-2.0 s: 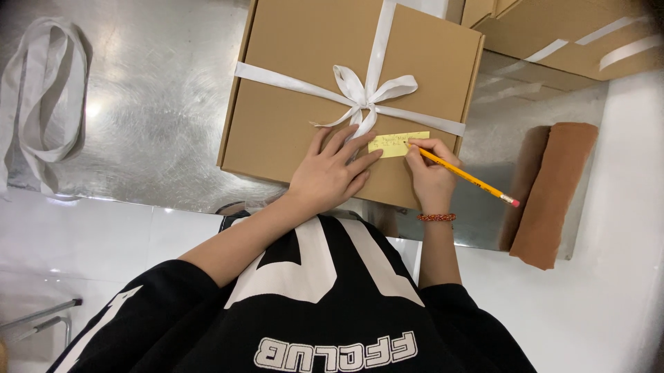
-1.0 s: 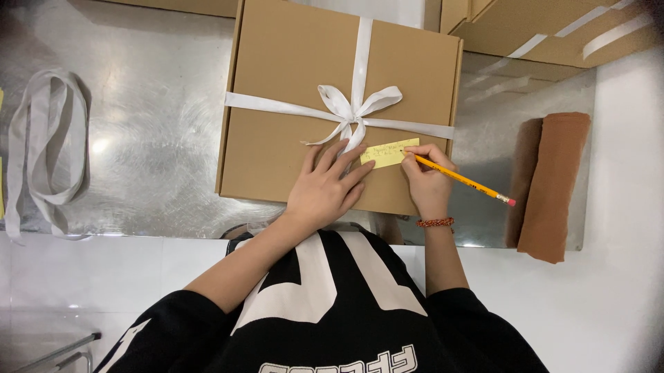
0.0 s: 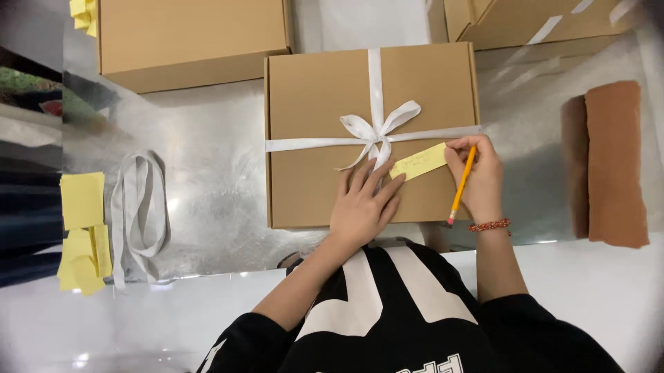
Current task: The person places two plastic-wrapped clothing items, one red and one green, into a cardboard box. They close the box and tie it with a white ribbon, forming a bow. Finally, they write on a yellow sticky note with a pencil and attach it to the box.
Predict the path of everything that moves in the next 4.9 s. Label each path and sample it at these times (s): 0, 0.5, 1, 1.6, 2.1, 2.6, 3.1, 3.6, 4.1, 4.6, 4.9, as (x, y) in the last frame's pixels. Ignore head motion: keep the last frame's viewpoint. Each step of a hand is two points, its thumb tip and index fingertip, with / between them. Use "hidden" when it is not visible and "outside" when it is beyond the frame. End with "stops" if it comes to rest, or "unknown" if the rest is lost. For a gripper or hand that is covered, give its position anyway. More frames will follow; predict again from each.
yellow sticky note with writing: (418, 163) (408, 171) (417, 68) (416, 79) (419, 77) (419, 81) (402, 93) (391, 98) (384, 109) stops
yellow pencil: (463, 183) (458, 182) (439, 96) (436, 109) (435, 108) (436, 110) (425, 113) (417, 120) (414, 119) (336, 128) (238, 166)
left hand: (396, 196)/(403, 176) (392, 199)/(399, 179) (359, 93)/(354, 78) (379, 73)/(366, 70) (398, 77)/(387, 66) (399, 87)/(389, 77) (380, 80)/(374, 77) (368, 89)/(372, 75) (354, 114)/(365, 105) (336, 164)/(339, 151) (232, 194)/(235, 184)
right hand: (448, 149)/(457, 145) (430, 163)/(445, 151) (447, 75)/(455, 72) (445, 82)/(451, 80) (446, 82)/(451, 78) (446, 84)/(451, 81) (428, 91)/(428, 90) (417, 93)/(417, 99) (410, 95)/(412, 96) (346, 122)/(317, 106) (254, 170)/(218, 148)

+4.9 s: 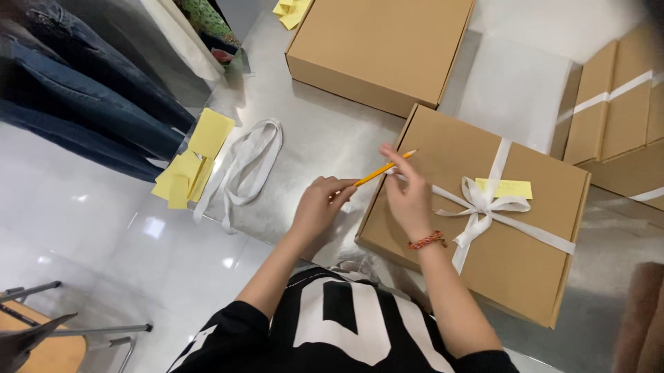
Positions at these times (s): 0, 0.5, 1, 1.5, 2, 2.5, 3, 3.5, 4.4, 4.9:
cardboard box tied with white ribbon: (477, 210) (477, 210) (477, 210) (477, 210) (471, 209) (487, 221) (660, 168) outside outside outside
yellow pencil: (378, 172) (301, 99) (295, 88) stops
left hand: (358, 190)/(361, 183) (282, 105)/(284, 102) (301, 110)/(304, 105) (374, 195)/(379, 190) (391, 197)/(381, 189) (395, 219)/(383, 192) (420, 96)/(472, 63) unknown
right hand: (394, 181)/(381, 151) (387, 170)/(377, 157) (390, 167)/(387, 151) (516, 249)/(539, 231) (579, 323)/(558, 302) (597, 323)/(596, 318) outside unknown

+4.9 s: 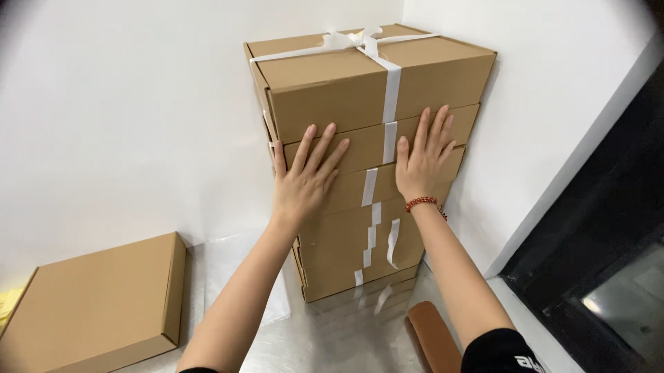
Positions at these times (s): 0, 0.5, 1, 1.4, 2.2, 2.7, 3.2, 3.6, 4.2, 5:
clear plastic bag: (241, 280) (241, 280) (241, 280) (241, 280) (226, 294) outside outside outside outside hidden
left hand: (339, 172)/(352, 144) (330, 262)/(330, 236) outside outside outside outside outside outside outside outside
right hand: (406, 136)/(427, 109) (359, 255)/(373, 233) outside outside outside/(238, 367) outside outside outside outside unknown

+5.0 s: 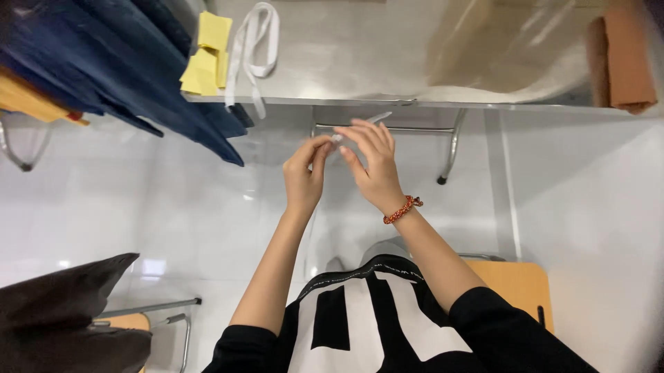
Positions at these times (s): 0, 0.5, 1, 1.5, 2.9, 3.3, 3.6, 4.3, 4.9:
clear plastic bag: (353, 171) (392, 159) (450, 126) (482, 108) (376, 124) (395, 79) (446, 14) (457, 20) (469, 11)
left hand: (328, 145)/(334, 142) (416, 116)/(417, 116) (476, 91)/(475, 94) (500, 76)/(498, 83) (326, 137)/(326, 128) (320, 1)/(318, 1) outside (437, 112)/(436, 100) (442, 73)/(454, 58)
right hand: (341, 148)/(336, 130) (421, 113)/(413, 115) (482, 94)/(480, 103) (508, 80)/(504, 93) (402, 86)/(389, 91) (500, 37)/(489, 34) (526, 73)/(523, 64) (501, 70)/(482, 95) (451, 67)/(451, 49)

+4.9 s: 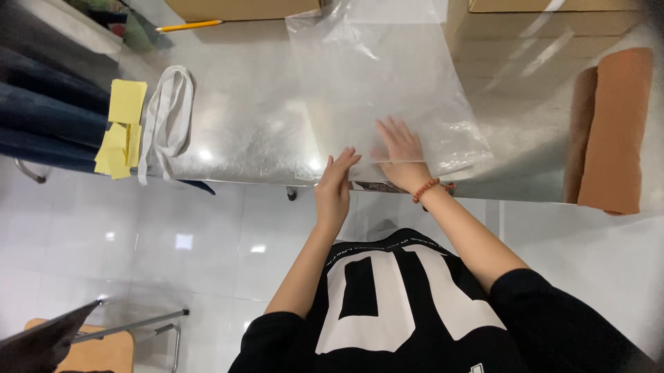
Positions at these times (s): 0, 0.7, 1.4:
clear plastic bag: (384, 91) (409, 67) (400, 75)
left hand: (346, 170)/(358, 156) (380, 165)/(393, 150) (377, 176)/(392, 159)
right hand: (371, 150)/(376, 123) (412, 159)/(413, 140) (567, 143)/(611, 136)

